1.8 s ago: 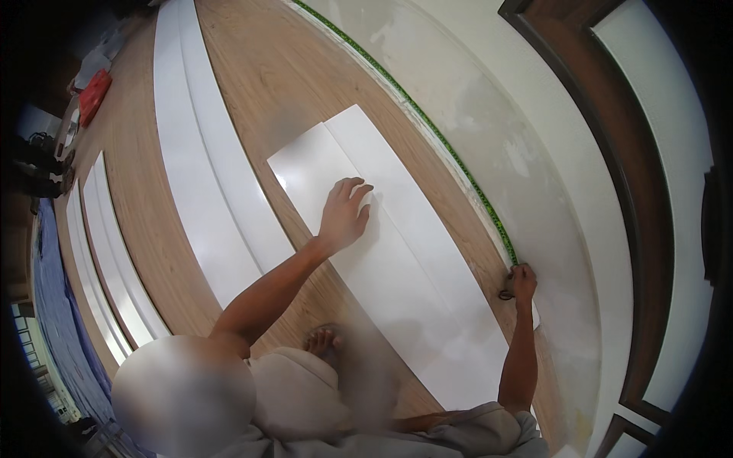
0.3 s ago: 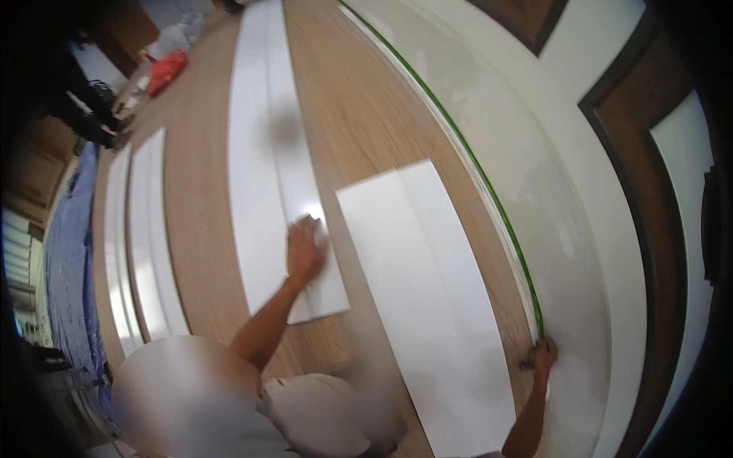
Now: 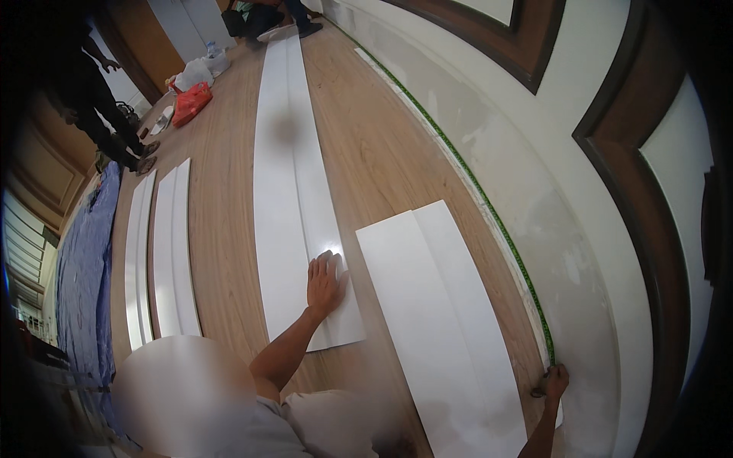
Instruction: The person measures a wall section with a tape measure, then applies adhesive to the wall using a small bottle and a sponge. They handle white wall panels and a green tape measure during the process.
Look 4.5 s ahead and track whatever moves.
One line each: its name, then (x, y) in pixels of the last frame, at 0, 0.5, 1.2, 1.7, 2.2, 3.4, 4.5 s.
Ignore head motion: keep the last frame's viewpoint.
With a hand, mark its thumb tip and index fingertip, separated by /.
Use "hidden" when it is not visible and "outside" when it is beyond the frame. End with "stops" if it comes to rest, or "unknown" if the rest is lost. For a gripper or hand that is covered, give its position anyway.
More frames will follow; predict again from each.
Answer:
green tape measure: (551, 374) (553, 376) (552, 391) (537, 422) (500, 443) (473, 353) (453, 379)
left hand: (345, 275)/(336, 256) (345, 274)/(336, 258) (352, 270)/(345, 255) (436, 207)/(438, 217) (432, 209)/(442, 209) (432, 211)/(439, 212) (411, 241)/(423, 244)
right hand: (553, 369)/(553, 370) (553, 370)/(554, 369) (553, 385)/(552, 392) (538, 407)/(534, 411) (500, 426)/(495, 431) (466, 340)/(466, 322) (447, 367)/(451, 343)

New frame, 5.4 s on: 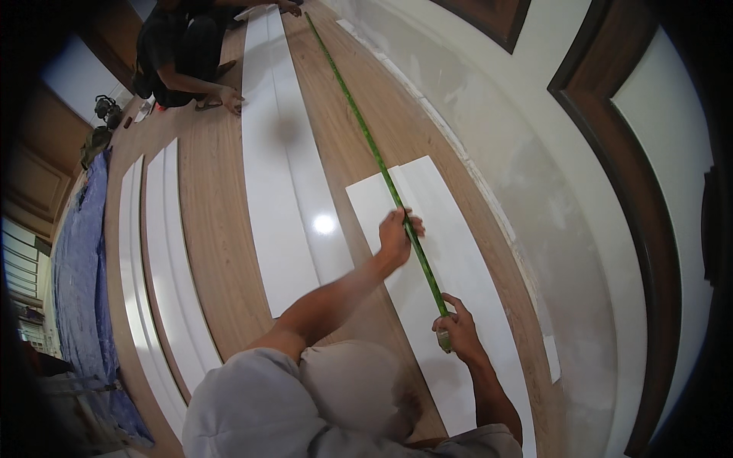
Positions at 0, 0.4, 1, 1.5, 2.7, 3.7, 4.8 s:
green tape measure: (444, 337) (424, 324) (404, 312) (408, 320) (436, 343) (426, 350) (437, 356)
long wide white panel with green back: (281, 155) (281, 155) (281, 155) (281, 155) (281, 155) (266, 114) (391, 57)
left hand: (398, 209)/(410, 211) (377, 196)/(384, 195) (381, 196)/(391, 202) (380, 184)/(389, 186) (405, 220)/(406, 224) (285, 228)/(260, 217) (461, 173)/(451, 135)
right hand: (439, 323)/(443, 299) (420, 326)/(425, 301) (418, 312)/(430, 295) (423, 317)/(434, 299) (434, 330)/(446, 300) (420, 340)/(428, 316) (432, 347)/(444, 324)

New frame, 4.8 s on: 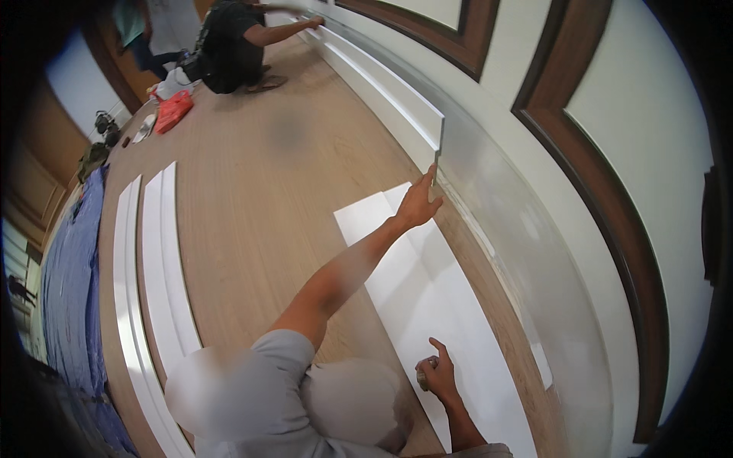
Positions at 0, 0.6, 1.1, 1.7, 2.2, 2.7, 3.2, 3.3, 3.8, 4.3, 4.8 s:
green tape measure: (426, 373) (435, 356) (422, 354) (401, 344) (499, 417) (477, 299) (463, 246) (448, 225) (474, 275) (403, 154) (420, 161)
long wide white panel with green back: (376, 92) (410, 102) stops
left hand: (441, 199)/(431, 164) (431, 337)/(433, 326) (427, 329)/(432, 329) (405, 350)/(398, 337) (345, 241)/(350, 237) (479, 308)/(468, 303) (437, 241)/(425, 238) (422, 222)/(412, 221) (480, 285)/(468, 279) (403, 162)/(396, 162) (420, 167)/(418, 166)
right hand: (420, 365)/(431, 343) (432, 345)/(441, 328) (421, 346)/(431, 331) (416, 353)/(415, 355) outside (508, 399)/(503, 386) (560, 448)/(556, 446) outside/(559, 457) (501, 323)/(493, 319) (545, 371)/(542, 373) (511, 304)/(509, 304)

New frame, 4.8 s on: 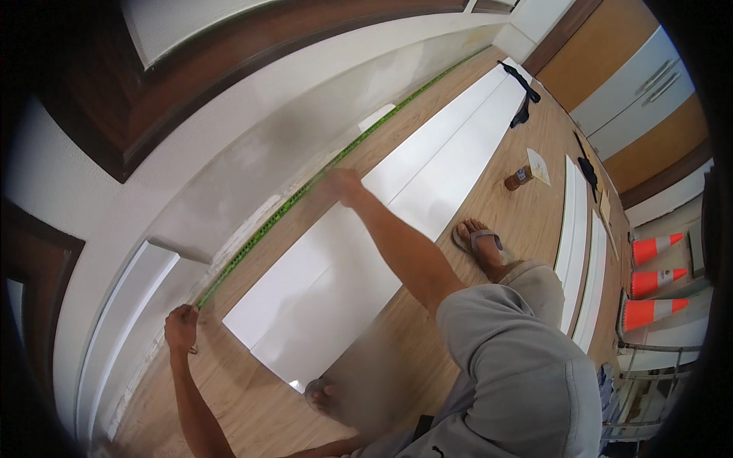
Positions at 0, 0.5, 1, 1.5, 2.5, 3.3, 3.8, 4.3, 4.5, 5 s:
green tape measure: (189, 313) (189, 315) (167, 323) (173, 317) (172, 317) (178, 312) (182, 298) (183, 292) stops
left hand: (194, 310)/(191, 311) (193, 310)/(186, 311) (178, 316)/(175, 315) (180, 310)/(173, 309) (179, 308)/(175, 309) (180, 308)/(177, 307) (183, 304)/(180, 303) (186, 298)/(183, 300) stops
right hand: (326, 166)/(324, 169) (328, 171)/(332, 171) (337, 147)/(336, 148) (335, 146)/(334, 147) (335, 144)/(338, 145) (343, 143)/(341, 143) (340, 145)/(340, 140) (339, 144)/(339, 137) (336, 136)/(337, 133) (337, 137)/(338, 141)

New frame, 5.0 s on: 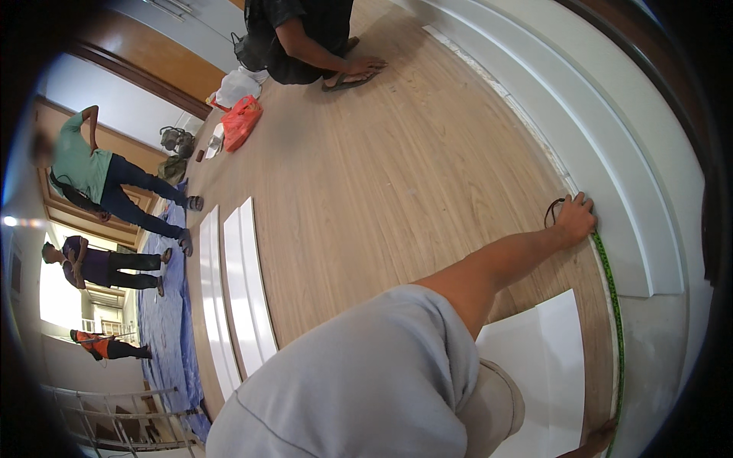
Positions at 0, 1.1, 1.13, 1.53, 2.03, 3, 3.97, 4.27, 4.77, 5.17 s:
green tape measure: (584, 212) (587, 216) (587, 215) (587, 213) (586, 212) (588, 215) (586, 219) (567, 218) (578, 208) (579, 208)
left hand: (590, 232)/(588, 226) (590, 236)/(588, 228) (591, 236)/(588, 228) (590, 234)/(587, 226) (589, 234)/(586, 227) (590, 232)/(589, 227) (597, 215)/(597, 215) (574, 227)/(575, 224) (582, 222)/(584, 214) (583, 221)/(584, 214)
right hand: (616, 425)/(612, 422) (615, 426)/(610, 423) (615, 426)/(609, 424) (614, 433)/(614, 426) (615, 428)/(612, 424) (629, 361)/(624, 359) (642, 328)/(639, 326) (601, 426)/(607, 426) (610, 429)/(609, 427) (611, 429)/(610, 427)

